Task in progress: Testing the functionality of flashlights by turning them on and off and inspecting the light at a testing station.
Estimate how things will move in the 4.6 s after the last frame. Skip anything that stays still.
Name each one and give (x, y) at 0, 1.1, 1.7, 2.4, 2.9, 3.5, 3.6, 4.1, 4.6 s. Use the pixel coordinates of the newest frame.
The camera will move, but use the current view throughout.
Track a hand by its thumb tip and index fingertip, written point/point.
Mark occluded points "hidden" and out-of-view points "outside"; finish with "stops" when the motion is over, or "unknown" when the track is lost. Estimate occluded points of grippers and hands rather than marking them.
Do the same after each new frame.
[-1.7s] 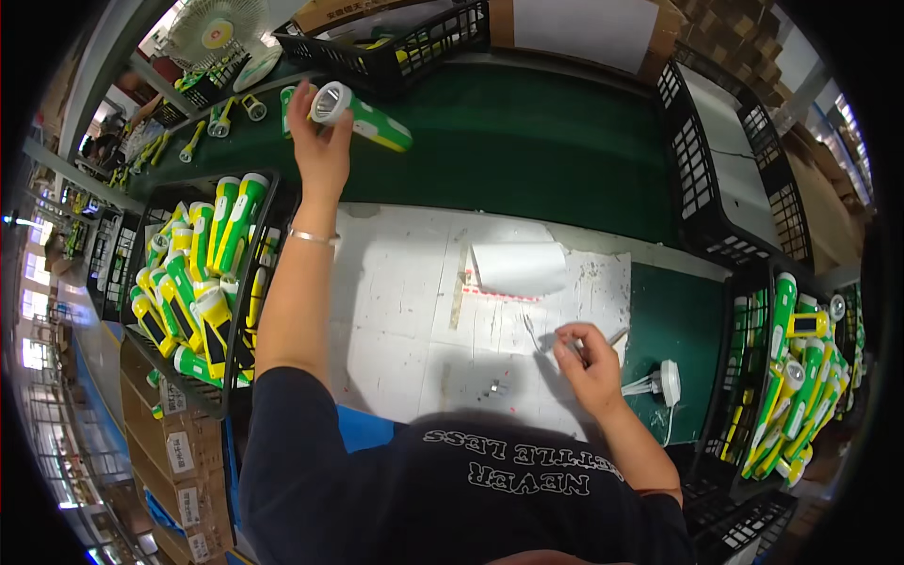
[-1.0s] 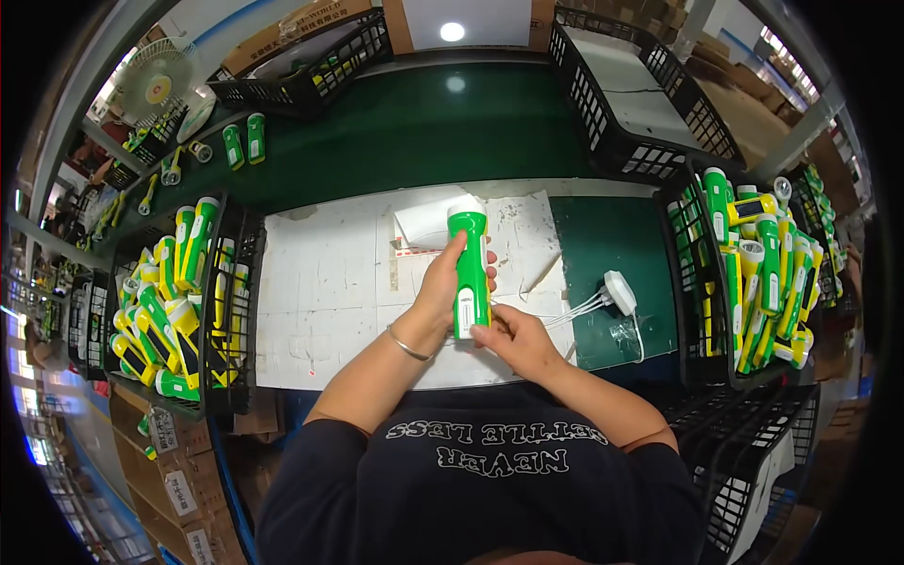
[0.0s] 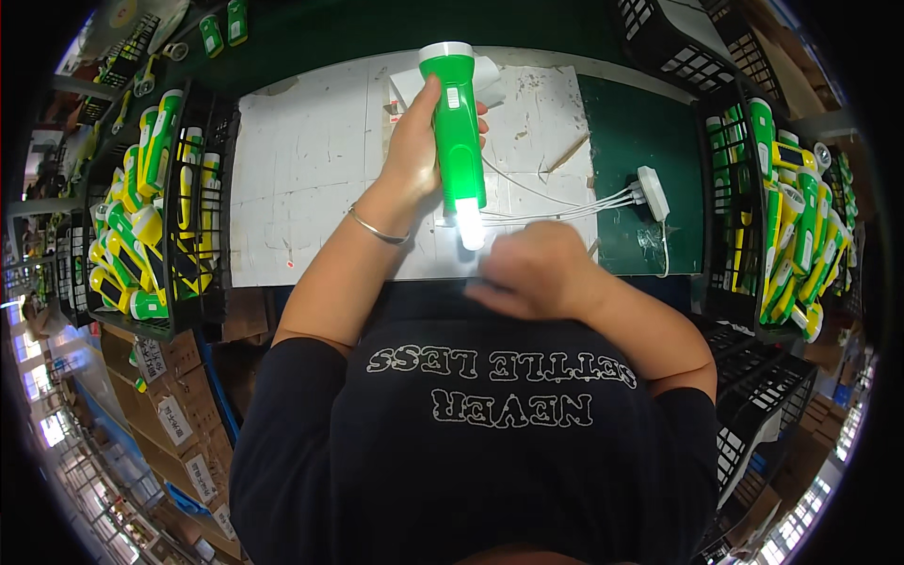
green and yellow flashlight: (456, 130) (459, 168) (444, 147) (475, 137) (475, 135) (380, 87) (270, 66) (129, 133) hidden
green and yellow flashlight: (237, 21) (237, 21) (237, 21) (237, 21) (237, 21) (237, 21) (237, 21) (237, 21) (204, 45)
white charging cable: (525, 188) (527, 152) (497, 153) (522, 139) (523, 143) (513, 154) (521, 155) (491, 153) (446, 198)
left hand: (433, 79)/(471, 92) (435, 225)/(439, 173) (406, 206)/(457, 132) (487, 191)/(459, 116) (471, 184)/(464, 108) (398, 132)/(347, 71) (311, 105)/(242, 63) (149, 119)/(120, 115) (218, 68)/(214, 53)
right hand: (476, 289)/(507, 278) (509, 179)/(495, 120) (488, 148)/(487, 148) (516, 141)/(521, 145) (518, 144)/(523, 153) (511, 158)/(520, 162) (518, 159)/(521, 158) (492, 168)/(497, 153) (447, 218)/(447, 208)

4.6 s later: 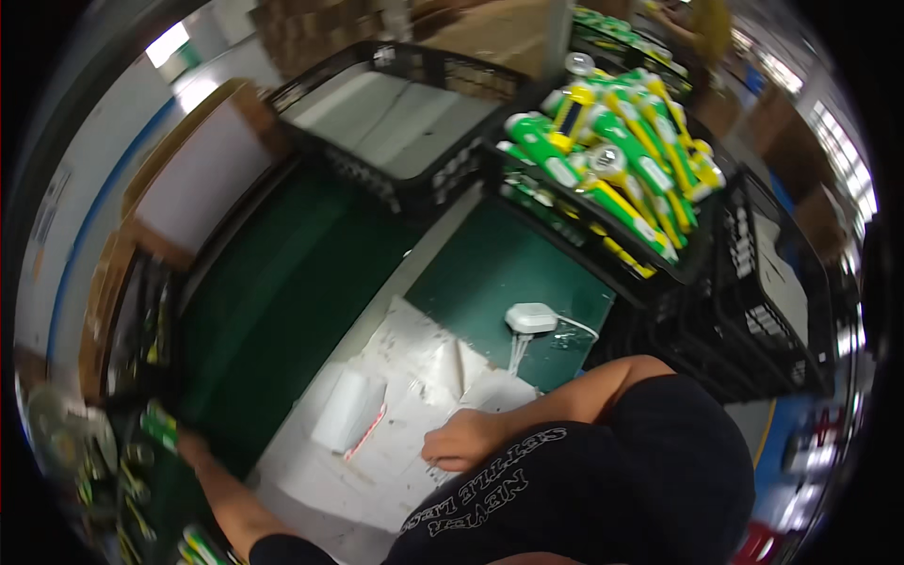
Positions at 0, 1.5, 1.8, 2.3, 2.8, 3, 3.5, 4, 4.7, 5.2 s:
green and yellow flashlight: (165, 425) (408, 438) (400, 426) (415, 429) (416, 415) (414, 422) (414, 428) (427, 428) (392, 445) (402, 413)
white charging cable: (428, 456) (451, 424) (440, 406) (456, 425) (447, 426) (448, 432) (424, 402) (454, 396) (414, 406) (420, 398)
left hand: (188, 430)/(175, 420) (366, 424)/(404, 408) (355, 409)/(392, 397) (380, 412)/(411, 401) (400, 405)/(399, 386) (383, 415)/(400, 395) (388, 409)/(406, 405) (443, 450)/(413, 415) (407, 479)/(391, 433) (427, 448)/(378, 416)
right hand: (440, 464)/(434, 459) (439, 435)/(429, 426) (436, 418)/(432, 411) (452, 436)/(451, 432) (449, 437)/(455, 429) (475, 458)/(478, 455) (412, 428)/(444, 411) (459, 435)/(417, 400) (419, 416)/(413, 397) (422, 410)/(430, 406)

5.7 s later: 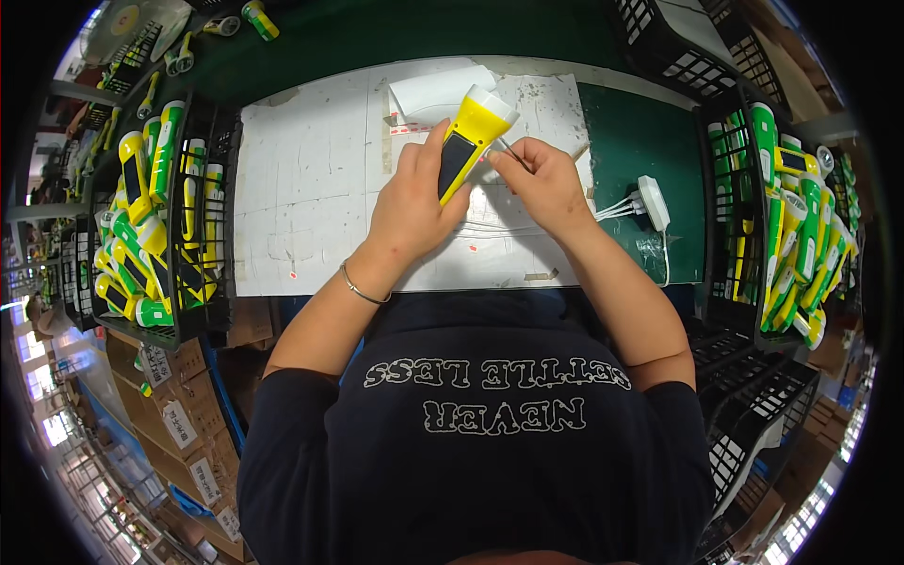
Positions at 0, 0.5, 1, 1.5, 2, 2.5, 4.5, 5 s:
green and yellow flashlight: (465, 150) (133, 147) hidden (94, 200) (125, 169) stops
green and yellow flashlight: (260, 20) (260, 20) (260, 20) (260, 20) (260, 20) (286, 17) (462, 167) (478, 186)
white charging cable: (503, 153) (504, 182) (485, 166) (483, 164) (486, 172) (489, 176) (515, 173) (548, 172)
left hand: (459, 194)/(443, 125) (152, 151)/(114, 153) unknown
right hand: (489, 160)/(498, 173) (512, 175)/(514, 167) (491, 175)/(496, 166) (482, 187)/(485, 174) (481, 198)/(484, 180) (493, 193)/(497, 179) (473, 182)/(522, 192) (520, 215)/(506, 150)

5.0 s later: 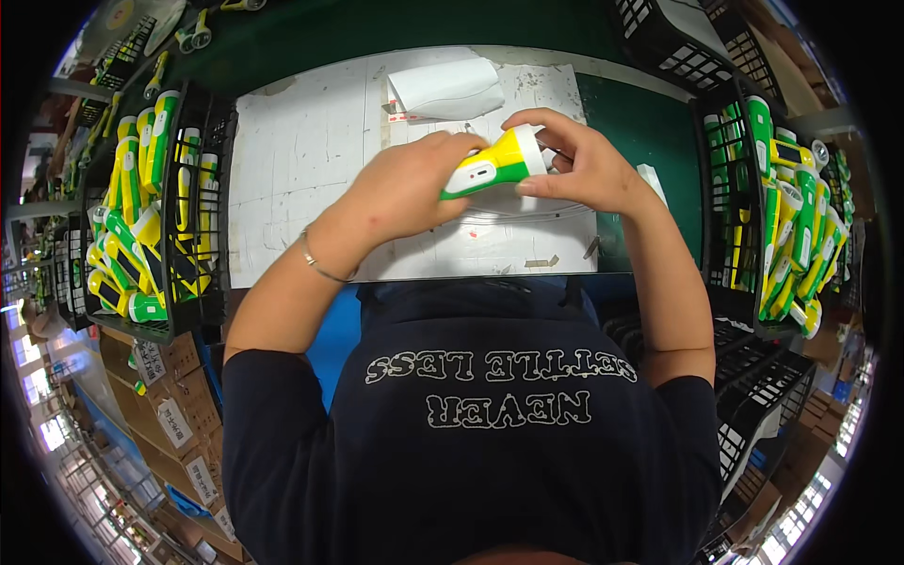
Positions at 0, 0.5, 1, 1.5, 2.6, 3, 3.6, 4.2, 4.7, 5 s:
green and yellow flashlight: (483, 167) (436, 157) (445, 139) (448, 127) hidden hidden hidden hidden hidden hidden
green and yellow flashlight: (231, 6) (231, 6) (231, 6) (231, 6) (231, 6) (242, 7) outside outside (492, 99) (495, 128)
white charging cable: (551, 155) (489, 145) (485, 131) (489, 136) (489, 177) (474, 173) (485, 176) (484, 157) (530, 189) (530, 194)
left hand: (470, 191)/(478, 139) (444, 204)/(438, 145) (459, 179)/(436, 128) (451, 169)/(426, 113) (295, 27)/(278, 10) (251, 30)/(244, 14) (291, 11)/(276, 12) (350, 24)/(342, 5) (461, 99)/(491, 117) (469, 114)/(495, 136)
right hand: (523, 197)/(509, 134) (488, 154)/(490, 118) (479, 138)/(486, 144) (478, 141)/(483, 146) (490, 190)/(488, 178) (477, 193)/(477, 183) (493, 195)/(491, 182) (484, 167)/(491, 136) (467, 196)/(467, 200) (492, 215)/(491, 229)

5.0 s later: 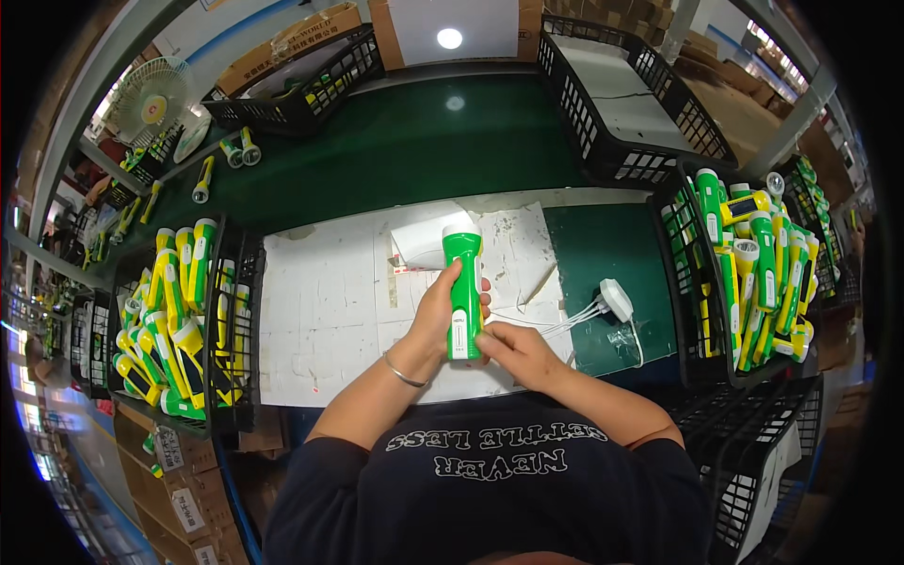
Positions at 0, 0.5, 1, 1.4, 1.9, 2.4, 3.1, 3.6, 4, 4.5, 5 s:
green and yellow flashlight: (463, 288) (468, 293) (459, 293) (450, 308) (446, 310) (420, 297) (414, 276) (135, 314) (142, 335) hidden hidden
green and yellow flashlight: (249, 147) (249, 147) (249, 147) (249, 147) (249, 147) (249, 147) (249, 147) (249, 147) (249, 147) (245, 158) (260, 166)
white charging cable: (508, 321) (498, 304) (489, 289) (509, 255) (502, 278) (463, 284) (467, 292) (475, 298) (471, 297) (467, 310) (468, 307)
left hand: (455, 261)/(478, 275) (466, 263)/(482, 266) (451, 258)/(483, 277) (467, 295)/(464, 279) (424, 355)/(421, 320) (436, 316)/(419, 281) (429, 306)/(411, 257) (151, 315)/(128, 316) (223, 189)/(200, 165) (261, 171)/(246, 151) (276, 177)/(266, 163)
right hand: (479, 342)/(481, 353) (488, 322)/(499, 320) (464, 304)/(488, 304) (489, 266)/(497, 258) (491, 323)/(473, 270) (460, 288)/(465, 286) (463, 296)/(472, 302) (484, 290)/(483, 290) (476, 305)/(479, 298) (477, 319)/(476, 311) (471, 314)/(471, 309)

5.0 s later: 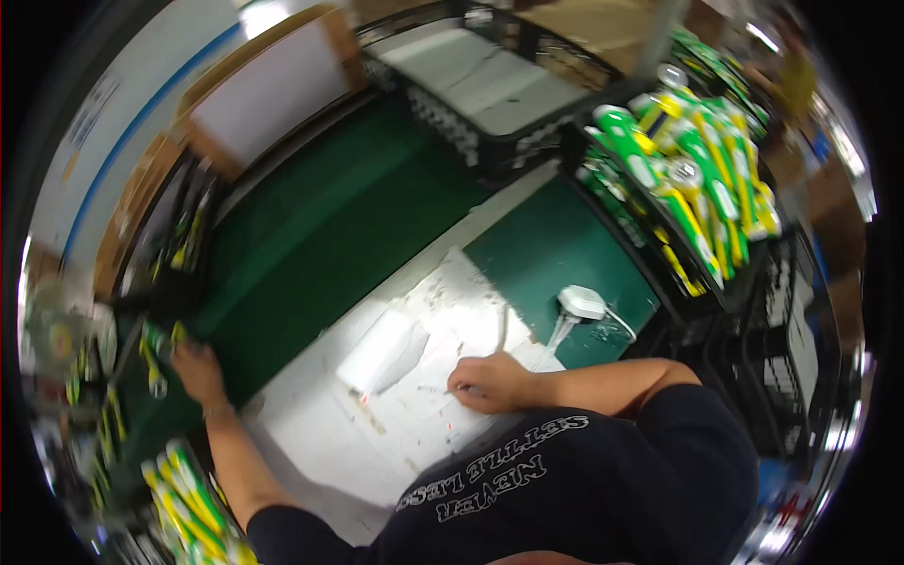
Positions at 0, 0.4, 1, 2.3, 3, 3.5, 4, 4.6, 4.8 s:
green and yellow flashlight: (181, 343) (355, 378) (441, 390) (446, 398) (452, 422) (421, 410) (419, 391) (425, 389) (424, 381)
white charging cable: (452, 390) (461, 389) (498, 393) (451, 366) (500, 366) (443, 379) (446, 371) (459, 372) (456, 369)
left hand: (201, 347)/(184, 339) (278, 347)/(296, 340) (408, 358)/(435, 349) (415, 363)/(443, 359) (430, 467)/(413, 438) (449, 442)/(420, 406) (450, 417)/(408, 383) (444, 412)/(404, 388) (446, 410)/(401, 383)
right hand: (459, 395)/(457, 390) (459, 388)/(443, 362) (475, 432)/(467, 422) (438, 398)/(472, 379) (507, 408)/(467, 363) (446, 392)/(439, 365) (447, 383)/(454, 378) (456, 380)/(465, 380) (452, 376)/(459, 376)

